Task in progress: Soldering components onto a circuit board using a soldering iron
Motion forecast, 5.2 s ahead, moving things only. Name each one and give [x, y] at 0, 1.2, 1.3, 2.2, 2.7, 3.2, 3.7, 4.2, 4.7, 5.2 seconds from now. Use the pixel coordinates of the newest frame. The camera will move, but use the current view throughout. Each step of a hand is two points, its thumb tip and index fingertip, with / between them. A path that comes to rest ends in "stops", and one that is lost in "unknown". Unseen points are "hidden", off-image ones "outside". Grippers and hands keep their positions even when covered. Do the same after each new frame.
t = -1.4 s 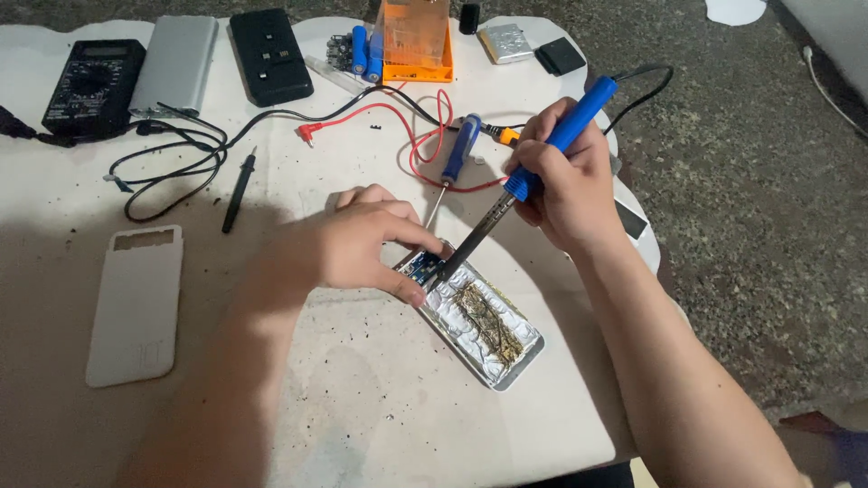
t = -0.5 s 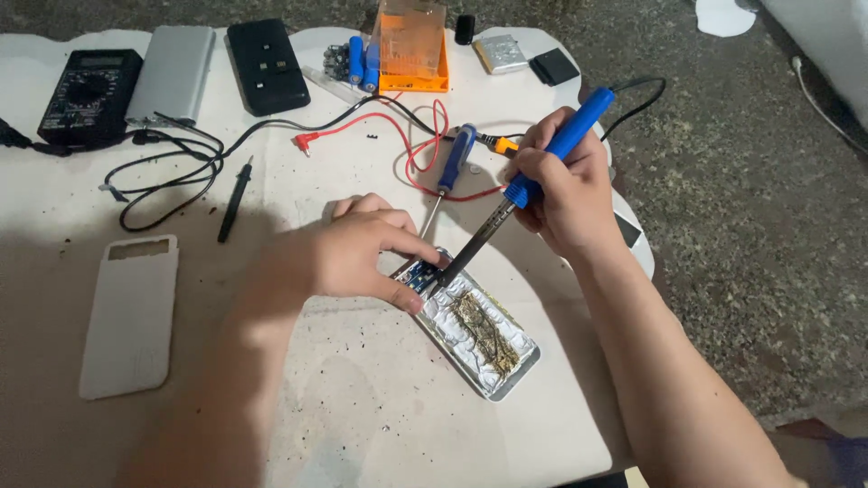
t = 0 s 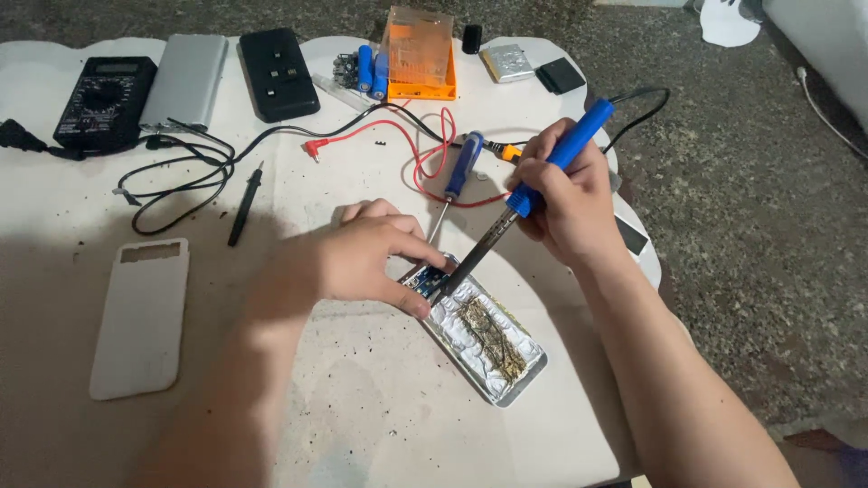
left hand: [432, 319]/[442, 272] [433, 321]/[443, 272] [433, 322]/[445, 273] [437, 319]/[442, 272] [431, 319]/[443, 272] [429, 287]/[444, 272] [431, 294]/[445, 273] [437, 302]/[446, 272] stops

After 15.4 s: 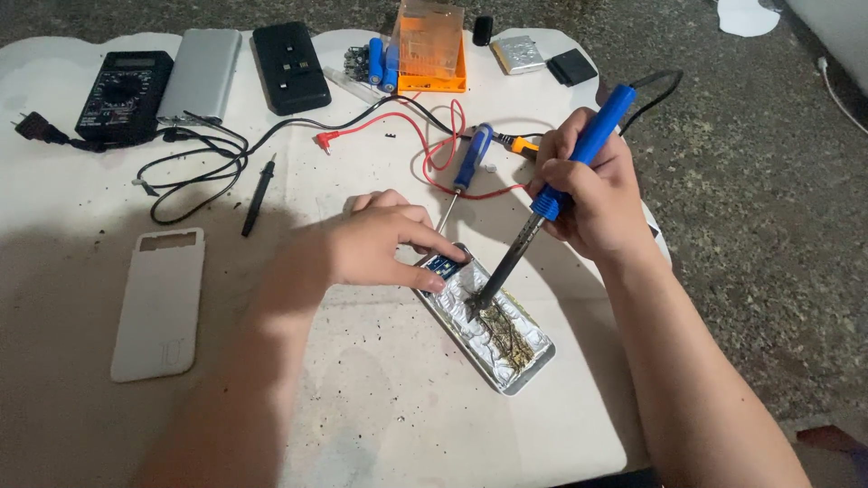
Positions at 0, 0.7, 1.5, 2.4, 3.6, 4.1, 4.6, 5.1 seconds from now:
blue-handled soldering iron: [549, 203] [549, 203] [552, 204] [550, 209] [552, 208] [551, 210] [567, 201] [557, 208]
right hand: [539, 168]/[563, 156] [538, 164]/[563, 153] [539, 167]/[565, 154] [537, 174]/[561, 158] [539, 171]/[565, 157] [539, 173]/[565, 161] [561, 165]/[582, 151] [548, 172]/[567, 161]

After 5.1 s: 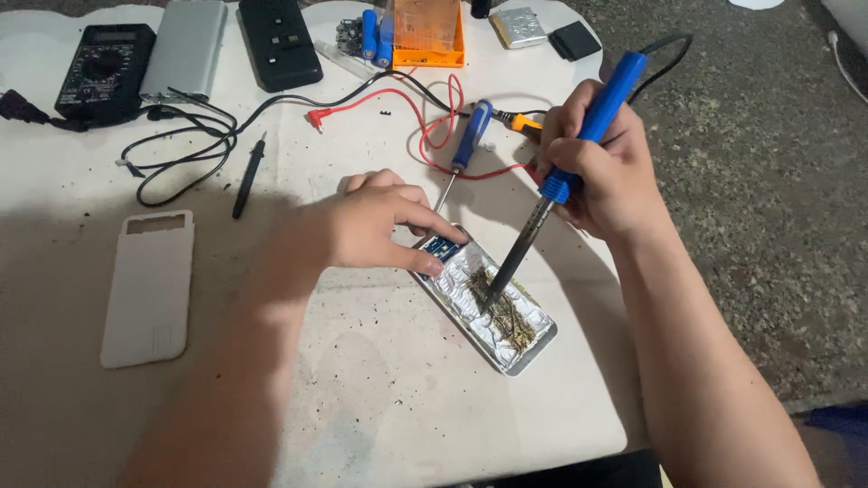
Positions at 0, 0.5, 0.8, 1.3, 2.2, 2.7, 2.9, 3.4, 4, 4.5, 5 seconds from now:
right hand: [550, 148]/[570, 136] [551, 147]/[574, 135] [552, 148]/[576, 133] [547, 153]/[569, 136] [550, 150]/[575, 134] [551, 151]/[576, 139] [549, 153]/[573, 138] [551, 149]/[575, 139] [540, 164]/[567, 149] [545, 159]/[567, 147] [549, 155]/[575, 139]

